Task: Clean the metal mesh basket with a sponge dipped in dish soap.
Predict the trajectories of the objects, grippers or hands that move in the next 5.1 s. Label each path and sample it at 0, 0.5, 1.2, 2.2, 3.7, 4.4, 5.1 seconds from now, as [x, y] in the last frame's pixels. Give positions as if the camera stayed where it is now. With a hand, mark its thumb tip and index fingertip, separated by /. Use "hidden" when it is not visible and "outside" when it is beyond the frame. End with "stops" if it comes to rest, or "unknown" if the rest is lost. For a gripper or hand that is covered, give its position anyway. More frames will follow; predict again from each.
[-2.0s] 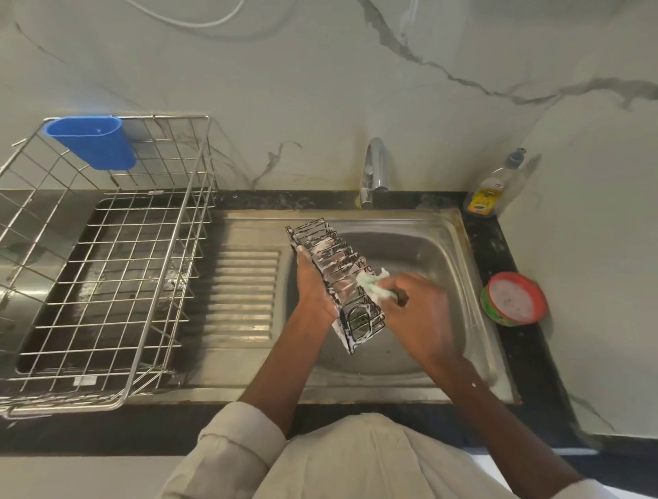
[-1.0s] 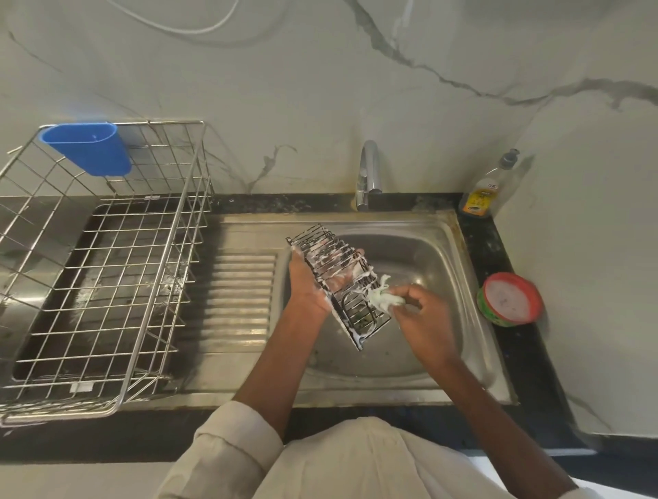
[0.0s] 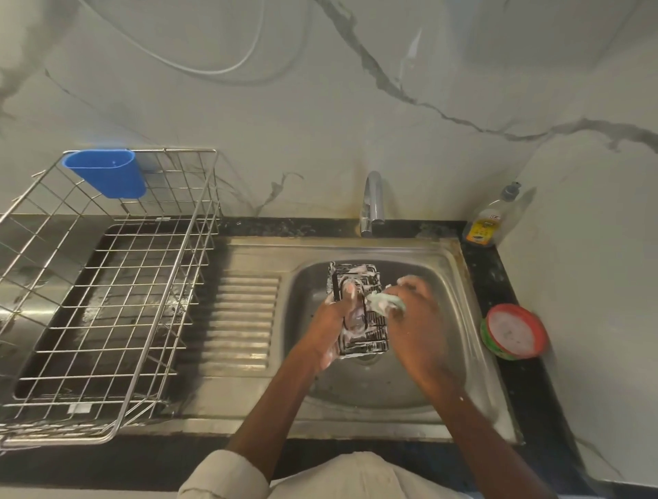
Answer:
small black wire mesh basket: [357, 310] [353, 309] [353, 312] [347, 312] [346, 301] [347, 317] [364, 308]
soapy pale green sponge: [385, 302] [372, 277] [370, 270] [355, 313] [389, 308] [382, 291] [393, 292]
left hand: [356, 294]/[366, 306] [329, 268]/[354, 262] [323, 266]/[357, 267] [337, 282]/[366, 300] [307, 266]/[363, 284] [318, 292]/[327, 286] [316, 286]/[324, 293]
right hand: [398, 307]/[386, 291] [383, 272]/[372, 258] [381, 276]/[377, 256] [360, 308]/[344, 295] [396, 315]/[380, 297] [384, 298]/[381, 297] [396, 298]/[391, 296]

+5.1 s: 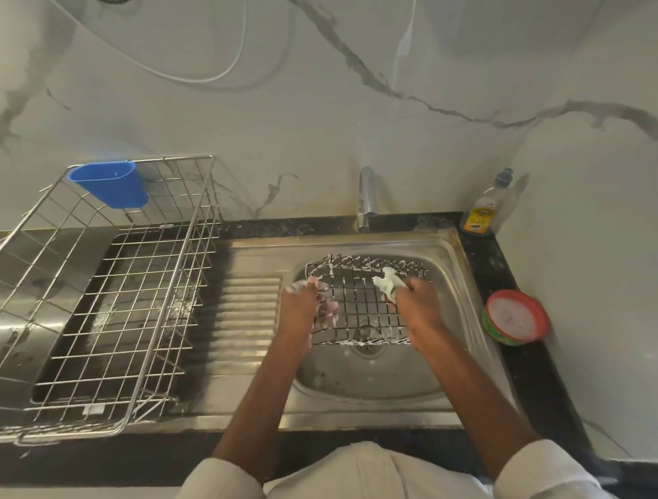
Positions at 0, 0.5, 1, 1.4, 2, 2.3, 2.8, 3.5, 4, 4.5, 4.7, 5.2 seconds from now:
small black wire mesh basket: [362, 299] [363, 282] [374, 289] [373, 293] [368, 293] [361, 298] [363, 299] [361, 298] [361, 301] [338, 305] [348, 305] [346, 303]
soapy pale green sponge: [390, 283] [335, 299] [336, 272] [364, 259] [351, 260] [399, 252] [326, 285] [334, 275] [323, 270] [379, 274] [297, 295] [387, 280]
left hand: [314, 281]/[323, 288] [304, 266]/[320, 274] [313, 272]/[327, 280] [319, 275]/[333, 281] [312, 277]/[324, 286] [307, 281]/[316, 292] [307, 286]/[318, 294] [300, 285]/[309, 300] [308, 291]/[314, 298] [282, 294]/[296, 303] [290, 295]/[302, 303] [290, 295]/[305, 296]
right hand: [393, 289]/[388, 286] [343, 295]/[333, 292] [345, 269]/[333, 256] [368, 260]/[359, 244] [362, 275]/[345, 259] [417, 257]/[411, 239] [348, 295]/[332, 284] [360, 275]/[348, 258] [337, 286]/[319, 271] [376, 294]/[365, 276] [314, 294]/[302, 280] [392, 294]/[389, 278]

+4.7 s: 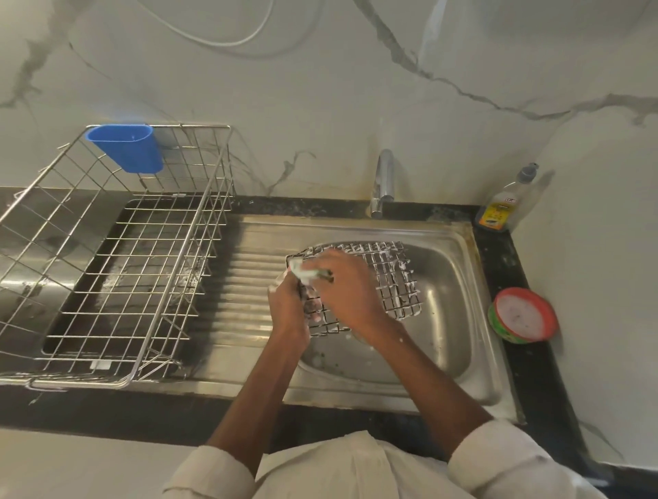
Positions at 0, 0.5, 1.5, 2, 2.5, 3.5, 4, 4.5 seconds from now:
small black wire mesh basket: [356, 287] [353, 285] [349, 276] [336, 268] [349, 276] [357, 280] [335, 278] [354, 289]
soapy pale green sponge: [306, 272] [397, 266] [369, 276] [333, 294] [326, 282] [338, 254] [374, 276] [343, 269]
left hand: [299, 272]/[310, 281] [298, 273]/[313, 275] [291, 271]/[303, 272] [287, 274]/[295, 265] [298, 277]/[304, 270] [301, 257]/[312, 263] [276, 255]/[287, 273] [299, 253]/[307, 276]
right hand: [323, 272]/[312, 258] [401, 281]/[399, 264] [377, 286]/[364, 273] [342, 306]/[330, 289] [341, 294]/[329, 279] [346, 262]/[332, 247] [376, 280]/[369, 268] [352, 271]/[342, 258]

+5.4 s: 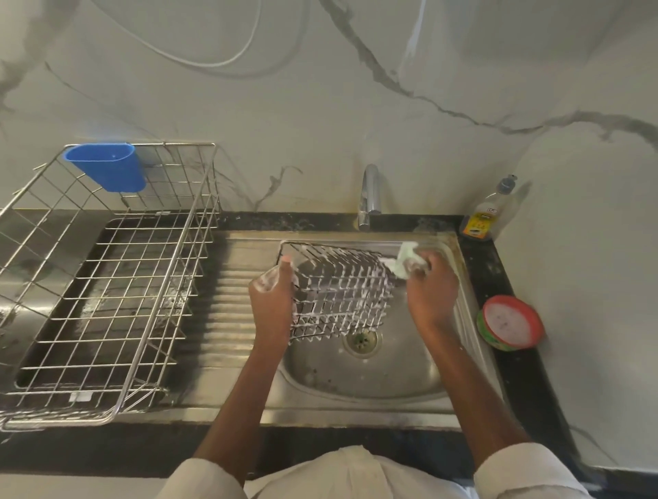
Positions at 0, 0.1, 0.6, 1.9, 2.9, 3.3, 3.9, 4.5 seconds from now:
small black wire mesh basket: [335, 291] [346, 296] [356, 317] [357, 307] [374, 294] [370, 282] [383, 286] [373, 282]
soapy pale green sponge: [407, 260] [384, 240] [369, 264] [317, 296] [300, 298] [306, 331] [314, 300] [319, 338]
left hand: [291, 258]/[299, 282] [309, 257]/[312, 287] [355, 276]/[335, 298] [278, 284]/[300, 293] [292, 274]/[311, 286] [278, 264]/[309, 272] [303, 259]/[319, 272] [299, 258]/[294, 257]
right hand: [412, 263]/[413, 249] [393, 242]/[394, 229] [371, 266]/[367, 264] [325, 291]/[322, 284] [300, 302]/[295, 294] [307, 333]/[303, 321] [329, 303]/[313, 295] [328, 330]/[315, 324]

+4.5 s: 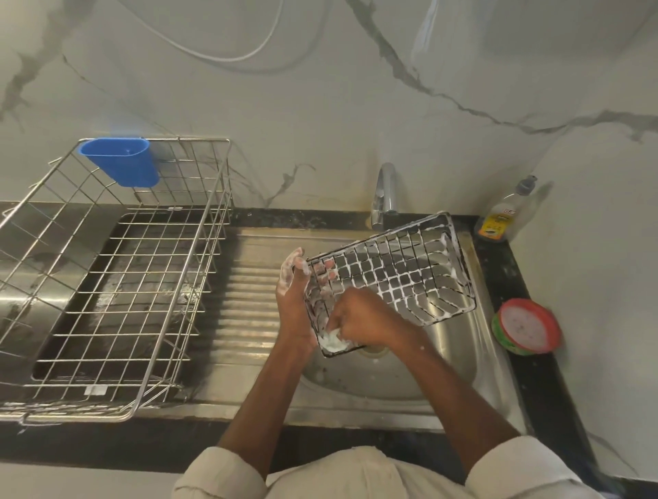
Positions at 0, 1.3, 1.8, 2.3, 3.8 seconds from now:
small black wire mesh basket: [390, 284] [378, 289] [382, 293] [384, 288] [373, 303]
soapy pale green sponge: [334, 339] [398, 310] [397, 302] [390, 311] [424, 323]
left hand: [316, 258]/[309, 256] [331, 256]/[307, 245] [336, 259]/[311, 245] [342, 255]/[316, 244] [339, 254]/[308, 257]
right hand: [343, 331]/[329, 325] [401, 317]/[398, 311] [414, 306]/[404, 300] [397, 314]/[387, 309] [440, 322]/[429, 319]

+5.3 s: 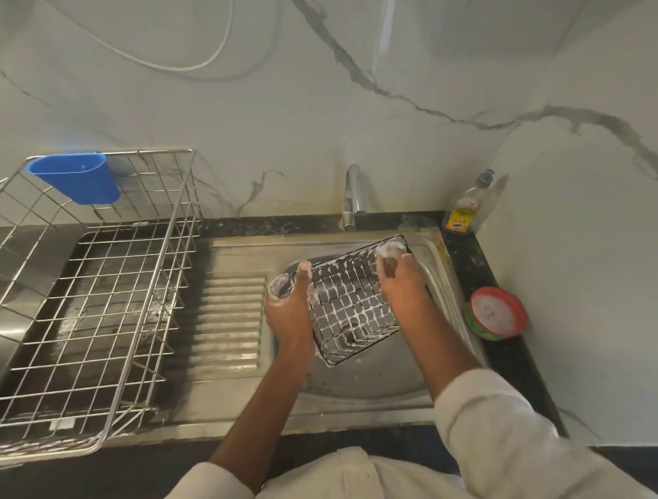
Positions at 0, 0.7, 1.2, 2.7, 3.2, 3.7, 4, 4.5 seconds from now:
small black wire mesh basket: [358, 299] [369, 293] [376, 295] [371, 301] [373, 298] [377, 300] [372, 294] [364, 283]
soapy pale green sponge: [390, 251] [337, 262] [318, 288] [376, 273] [348, 278] [382, 268] [315, 295] [317, 305]
left hand: [304, 263]/[292, 278] [292, 268]/[305, 277] [291, 273]/[310, 279] [305, 272]/[308, 277] [307, 266]/[313, 276] [309, 271]/[313, 277] [307, 266]/[311, 274] [301, 258]/[297, 271]
right hand: [392, 254]/[388, 257] [337, 270]/[341, 260] [323, 294]/[323, 280] [380, 280]/[385, 280] [350, 288]/[347, 270] [385, 276]/[391, 263] [317, 302]/[312, 294] [323, 316]/[318, 297]

